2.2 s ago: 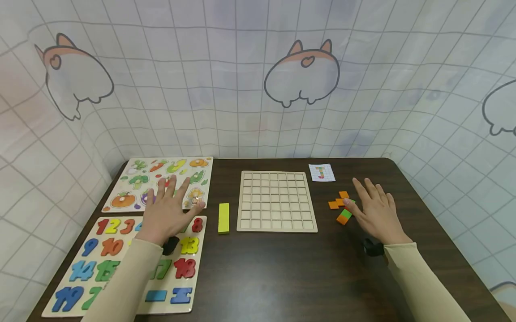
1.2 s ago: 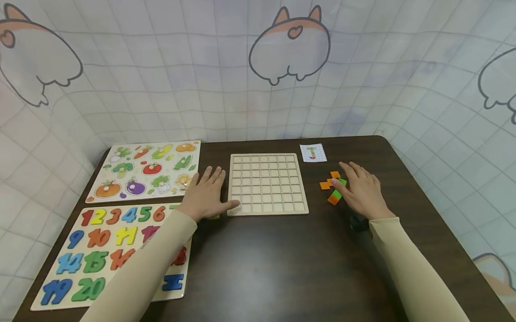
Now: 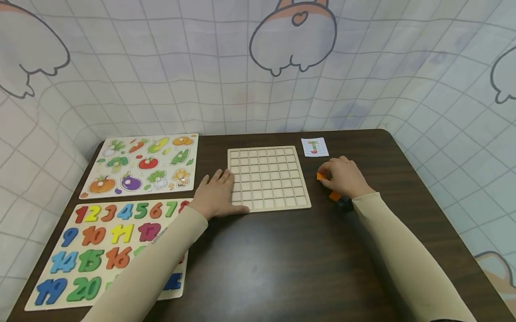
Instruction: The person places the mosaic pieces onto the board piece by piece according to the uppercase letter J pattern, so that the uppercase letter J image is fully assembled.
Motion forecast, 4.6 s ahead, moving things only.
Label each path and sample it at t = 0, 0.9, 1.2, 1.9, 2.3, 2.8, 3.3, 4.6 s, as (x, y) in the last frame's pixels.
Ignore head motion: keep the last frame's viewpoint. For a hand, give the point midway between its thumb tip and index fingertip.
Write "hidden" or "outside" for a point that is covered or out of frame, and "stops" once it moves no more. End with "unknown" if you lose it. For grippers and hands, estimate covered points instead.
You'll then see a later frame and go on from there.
orange square tile: (320, 176) (259, 160) (253, 161) stops
orange square tile: (337, 171) (337, 171) (337, 171) (337, 171) (337, 171) (338, 170) (339, 169) (276, 159)
right hand: (317, 176) (256, 161) (250, 160) (254, 159) (277, 159) (315, 163) (335, 170) (273, 159)

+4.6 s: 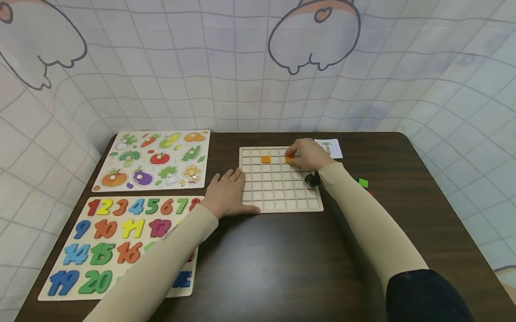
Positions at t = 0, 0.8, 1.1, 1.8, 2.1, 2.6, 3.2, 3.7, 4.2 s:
green square tile: (364, 183) (364, 183) hidden hidden hidden (363, 181) (332, 170) (300, 164) (280, 160)
right hand: (285, 159) (287, 159) (303, 162) (339, 173) (351, 176) (355, 181) (327, 170) (296, 165) (276, 160)

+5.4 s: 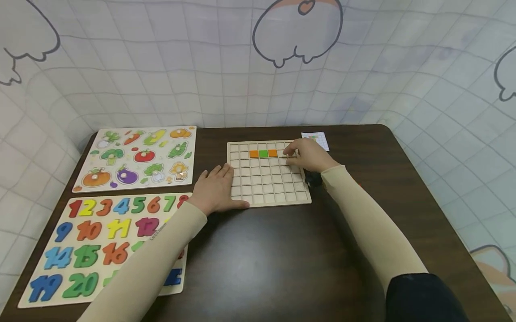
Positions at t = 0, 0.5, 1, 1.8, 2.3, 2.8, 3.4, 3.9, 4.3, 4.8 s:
orange square tile: hidden hidden (339, 178) (319, 172) (279, 162) (264, 160) stops
right hand: (283, 159) (319, 168) (331, 177) (316, 173) (274, 163) (261, 161) (265, 163) (303, 175) (328, 186) (333, 192)

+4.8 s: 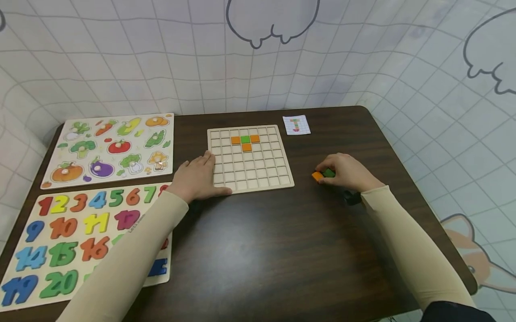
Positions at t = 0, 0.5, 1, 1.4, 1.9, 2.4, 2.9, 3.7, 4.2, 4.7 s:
green square tile: (328, 174) (332, 175) (323, 172) (293, 163) (258, 157) (248, 156) stops
right hand: (315, 176) (326, 176) (318, 172) (289, 165) (256, 157) (244, 157) (247, 158) (294, 172) (313, 177) (312, 177)

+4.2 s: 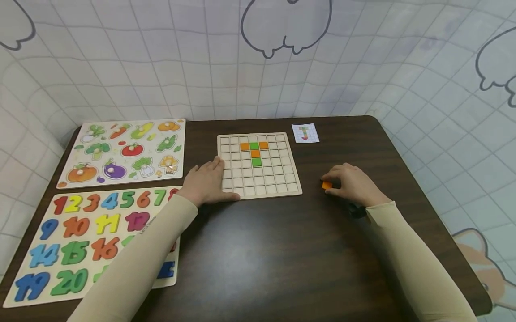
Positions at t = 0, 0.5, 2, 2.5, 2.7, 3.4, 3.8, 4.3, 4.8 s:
orange square tile: (327, 185) (326, 185) (258, 170) stops
red quarter-circle tile: (340, 174) (340, 174) (340, 174) (340, 174) (340, 174) (340, 174) (336, 177) (323, 181) (321, 182)
right hand: (321, 185) (320, 184) (255, 171) (255, 172) (264, 170) (330, 174) (331, 175) (319, 181) (316, 182)

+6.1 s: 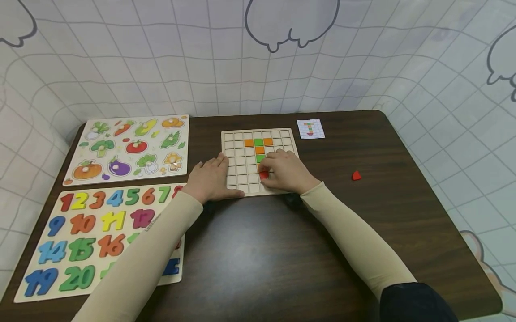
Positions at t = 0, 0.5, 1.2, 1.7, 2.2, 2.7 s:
red quarter-circle tile: (356, 176) (356, 176) (358, 175) (359, 174) (348, 171) (315, 164)
right hand: (262, 176) (261, 176) (327, 168) (353, 174) (343, 171) (312, 165)

